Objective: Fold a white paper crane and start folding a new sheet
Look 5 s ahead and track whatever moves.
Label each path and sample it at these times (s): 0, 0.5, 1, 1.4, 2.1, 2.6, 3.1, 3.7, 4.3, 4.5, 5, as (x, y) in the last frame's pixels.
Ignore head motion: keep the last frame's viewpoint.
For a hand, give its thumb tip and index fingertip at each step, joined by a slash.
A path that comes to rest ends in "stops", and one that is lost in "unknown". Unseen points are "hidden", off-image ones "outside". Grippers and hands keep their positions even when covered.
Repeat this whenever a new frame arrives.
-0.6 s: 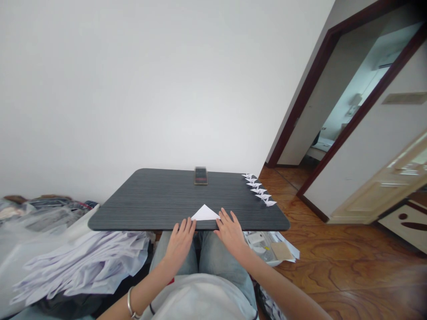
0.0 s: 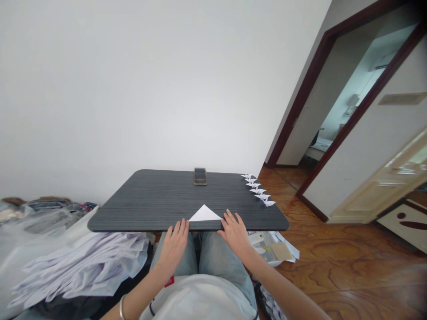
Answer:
left hand: (183, 235)/(189, 223) (196, 219)/(195, 209) (199, 218)/(199, 212) (199, 211)/(197, 215) (207, 216)/(201, 202) (207, 217)/(201, 202) (200, 214)/(194, 200) (205, 221)/(199, 203) (194, 213)/(191, 199) (204, 221)/(200, 203) (195, 221)/(193, 203)
right hand: (220, 229)/(221, 220) (218, 229)/(220, 220) (217, 221)/(214, 213) (212, 218)/(210, 214) (211, 217)/(220, 202) (211, 217)/(226, 202) (227, 211)/(239, 198) (217, 216)/(216, 221) (224, 213)/(222, 218) (219, 216)/(218, 222) (221, 215)/(221, 220)

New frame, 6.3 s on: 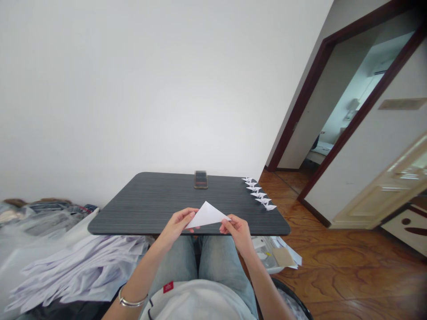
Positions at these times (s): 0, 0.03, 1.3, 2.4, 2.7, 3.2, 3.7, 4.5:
white sheet of origami paper: (207, 216) (207, 216) (208, 223) (205, 221) (205, 220) (208, 224) (206, 233) (211, 229)
left hand: (196, 213)/(201, 212) (197, 214)/(203, 213) (202, 223)/(204, 221) (202, 222)/(202, 221) (202, 221)/(202, 221) (200, 220)/(201, 220) (202, 226)/(199, 230) (204, 232)/(207, 224)
right hand: (223, 219)/(222, 225) (223, 219)/(222, 225) (214, 227)/(210, 222) (220, 219)/(217, 222) (222, 221)/(222, 208) (220, 223)/(216, 221) (217, 232)/(215, 224) (218, 232)/(219, 226)

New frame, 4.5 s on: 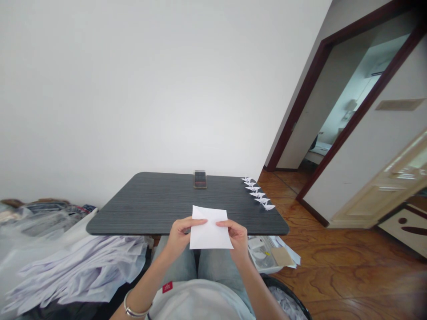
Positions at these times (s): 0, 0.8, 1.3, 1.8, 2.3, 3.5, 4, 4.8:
white sheet of origami paper: (209, 228) (209, 230) (209, 219) stops
left hand: (202, 231)/(206, 224) (198, 230)/(203, 229) (200, 228)/(202, 228) (205, 223)/(203, 221) (207, 225)/(196, 222) (209, 225)/(186, 198) (206, 222)/(198, 205) (209, 221)/(205, 209)
right hand: (217, 231)/(217, 225) (216, 231)/(217, 231) (218, 228)/(215, 230) (219, 222)/(220, 231) (219, 224)/(221, 231) (222, 219)/(230, 210) (222, 218)/(220, 218) (221, 219)/(218, 218)

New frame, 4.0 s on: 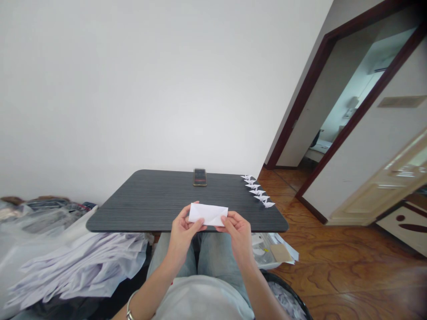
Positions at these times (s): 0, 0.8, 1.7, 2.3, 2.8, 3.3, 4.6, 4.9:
left hand: (206, 219)/(198, 202) (209, 218)/(204, 206) (205, 216)/(206, 206) (202, 218)/(199, 202) (209, 225)/(203, 206) (210, 225)/(203, 206) (209, 226)/(203, 206) (206, 224)/(200, 204)
right hand: (222, 216)/(220, 215) (221, 216)/(218, 215) (222, 214)/(221, 213) (222, 214)/(221, 213) (219, 216)/(218, 215) (220, 216)/(218, 216) (212, 224)/(216, 213) (221, 221)/(225, 211)

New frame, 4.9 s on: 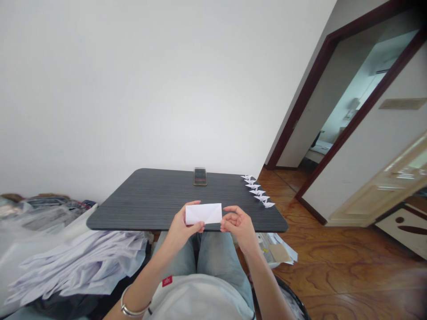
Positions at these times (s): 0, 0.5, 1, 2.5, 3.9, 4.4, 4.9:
left hand: (206, 223)/(200, 204) (209, 224)/(202, 205) (204, 221)/(199, 206) (202, 224)/(197, 232) (198, 216)/(195, 223) (202, 221)/(202, 225) (205, 225)/(204, 216)
right hand: (220, 221)/(225, 211) (211, 221)/(210, 226) (216, 218)/(210, 226) (218, 217)/(214, 227) (225, 214)/(225, 216) (216, 221)/(213, 216) (216, 222)/(213, 223)

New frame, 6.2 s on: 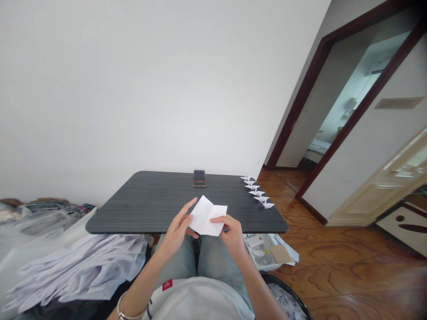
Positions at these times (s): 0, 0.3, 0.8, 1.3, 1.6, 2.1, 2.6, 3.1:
left hand: (193, 215)/(196, 202) (193, 221)/(201, 218) (203, 226)/(202, 225) (204, 220)/(205, 212) (206, 220)/(204, 213) (206, 220)/(203, 216) (205, 220)/(203, 219) (209, 225)/(211, 225)
right hand: (214, 227)/(210, 223) (215, 228)/(212, 224) (212, 226)/(211, 224) (217, 217)/(214, 221) (217, 218)/(217, 225) (217, 217)/(220, 226) (217, 218)/(220, 226) (220, 218)/(223, 228)

